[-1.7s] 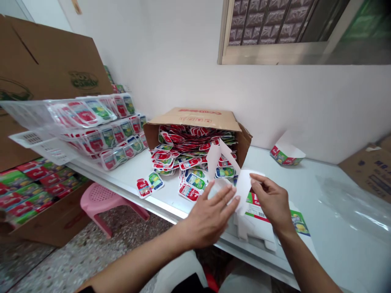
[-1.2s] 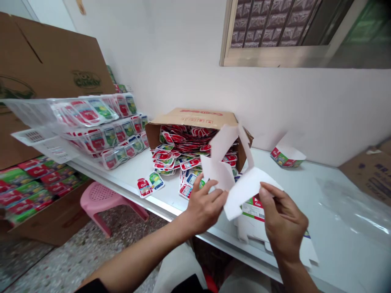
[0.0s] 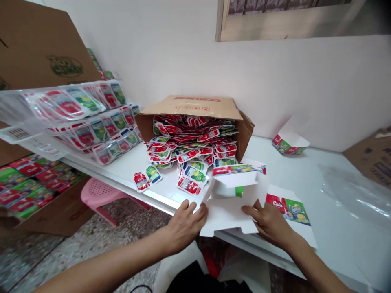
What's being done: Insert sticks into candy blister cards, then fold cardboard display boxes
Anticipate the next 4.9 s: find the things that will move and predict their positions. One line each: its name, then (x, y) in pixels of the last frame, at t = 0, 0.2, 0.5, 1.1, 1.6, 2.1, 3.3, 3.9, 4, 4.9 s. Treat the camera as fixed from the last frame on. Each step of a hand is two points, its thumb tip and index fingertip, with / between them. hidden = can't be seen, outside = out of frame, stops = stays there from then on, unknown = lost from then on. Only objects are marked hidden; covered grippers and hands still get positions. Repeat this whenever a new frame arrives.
red and green cardboard display box: (232, 199) (206, 203) (216, 199) (223, 194) (224, 191) (222, 191) (222, 194) (222, 192) (222, 192) (222, 199)
left hand: (199, 221)/(208, 213) (196, 227)/(199, 225) (207, 216)/(207, 222) (210, 201)/(206, 185) (228, 219)/(228, 204) (218, 219)/(226, 206) (209, 182)/(206, 180) (210, 186)/(207, 178) (210, 186)/(207, 176) (222, 211)/(203, 188)
right hand: (251, 216)/(243, 211) (234, 215)/(237, 217) (234, 205)/(240, 218) (233, 201)/(239, 201) (236, 207)/(240, 205) (234, 180)/(238, 179) (230, 190)/(238, 177) (231, 193)/(238, 180) (231, 194)/(237, 181) (221, 189)/(218, 180)

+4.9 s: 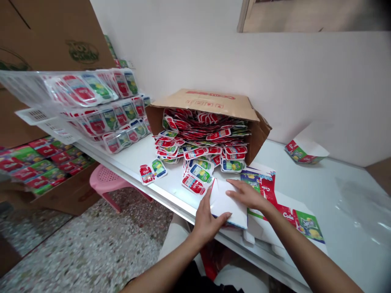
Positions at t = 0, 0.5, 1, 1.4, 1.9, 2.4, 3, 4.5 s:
red and green cardboard display box: (229, 203) (227, 205) (227, 205) (224, 205) (228, 214) (248, 209) (230, 190) outside
left hand: (227, 216)/(210, 189) (228, 219)/(208, 189) (228, 220)/(207, 191) (229, 221)/(207, 193) (226, 230)/(209, 197) (227, 238)/(218, 210) (221, 217)/(215, 199) (232, 219)/(235, 217)
right hand: (228, 193)/(225, 182) (228, 193)/(225, 180) (234, 201)/(226, 181) (221, 206)/(222, 186) (231, 196)/(229, 186) (260, 186)/(248, 178) (243, 232)/(232, 213) outside/(373, 176)

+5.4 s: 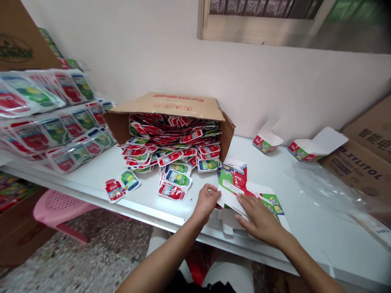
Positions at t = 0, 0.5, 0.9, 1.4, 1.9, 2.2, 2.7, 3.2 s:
red and green cardboard display box: (234, 189) (231, 195) (236, 215) (239, 216) (223, 238) (213, 181) (217, 181) (211, 194)
left hand: (220, 190)/(216, 192) (225, 198)/(225, 194) (219, 196)/(216, 202) (213, 210)/(200, 174) (208, 252)/(205, 251) (200, 220)/(194, 218) (197, 219)/(192, 207) (193, 226)/(195, 228)
right hand: (239, 218)/(237, 198) (227, 214)/(228, 198) (244, 197)/(242, 204) (236, 194)/(228, 194) (224, 203)/(219, 207) (249, 192)/(243, 173) (236, 202)/(230, 195) (229, 213)/(226, 208)

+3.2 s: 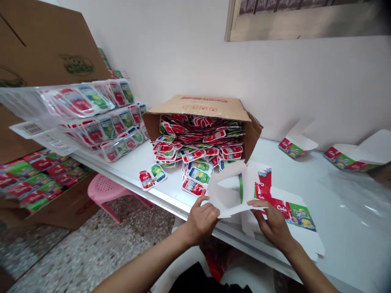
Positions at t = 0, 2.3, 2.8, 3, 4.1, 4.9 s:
red and green cardboard display box: (235, 191) (225, 187) (225, 191) (224, 190) (230, 194) (227, 200)
left hand: (218, 219)/(220, 221) (229, 211)/(230, 195) (213, 200)/(208, 187) (203, 183)/(203, 181) (220, 183)/(216, 172) (228, 210)/(211, 182)

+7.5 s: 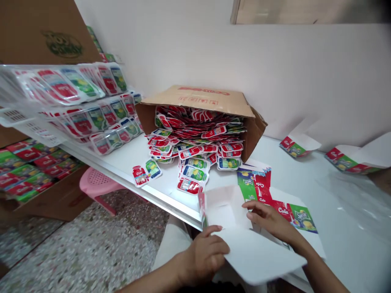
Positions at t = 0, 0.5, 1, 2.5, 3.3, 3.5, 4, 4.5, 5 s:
red and green cardboard display box: (229, 218) (234, 203) hidden (345, 159) stops
red and green cardboard display box: (255, 187) (255, 187) (255, 187) (256, 201) (253, 230) (237, 216) (243, 207) (249, 197) (238, 200)
left hand: (219, 261)/(228, 268) (214, 253)/(214, 224) (216, 224)/(221, 217) (245, 203)/(245, 198) (223, 181)/(235, 167) (213, 168)/(223, 156) (224, 186)/(228, 163) (233, 218)/(227, 206) (231, 227)/(225, 200)
right hand: (249, 214)/(244, 209) (260, 207)/(257, 208) unknown

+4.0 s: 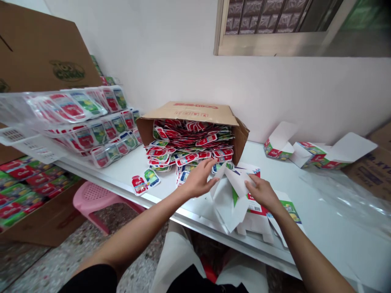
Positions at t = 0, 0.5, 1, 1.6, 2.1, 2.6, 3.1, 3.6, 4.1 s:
red and green cardboard display box: (232, 195) (236, 186) (228, 190) (240, 202) (244, 184) (261, 196) (224, 195) (224, 190) (224, 189)
left hand: (217, 182)/(219, 163) (226, 207)/(221, 200) (225, 217)/(219, 195) (223, 192)/(226, 183) (219, 198)/(226, 199) (231, 213)/(241, 207) (212, 220)/(219, 207) (214, 201)/(218, 190) (224, 212)/(229, 198)
right hand: (246, 181)/(245, 178) (253, 177)/(252, 175) (248, 178)/(245, 178) (248, 176)/(244, 179) (261, 161)/(253, 158) (262, 206)/(254, 193) (241, 209)/(240, 216) (234, 199)/(241, 198) (250, 188)/(249, 184)

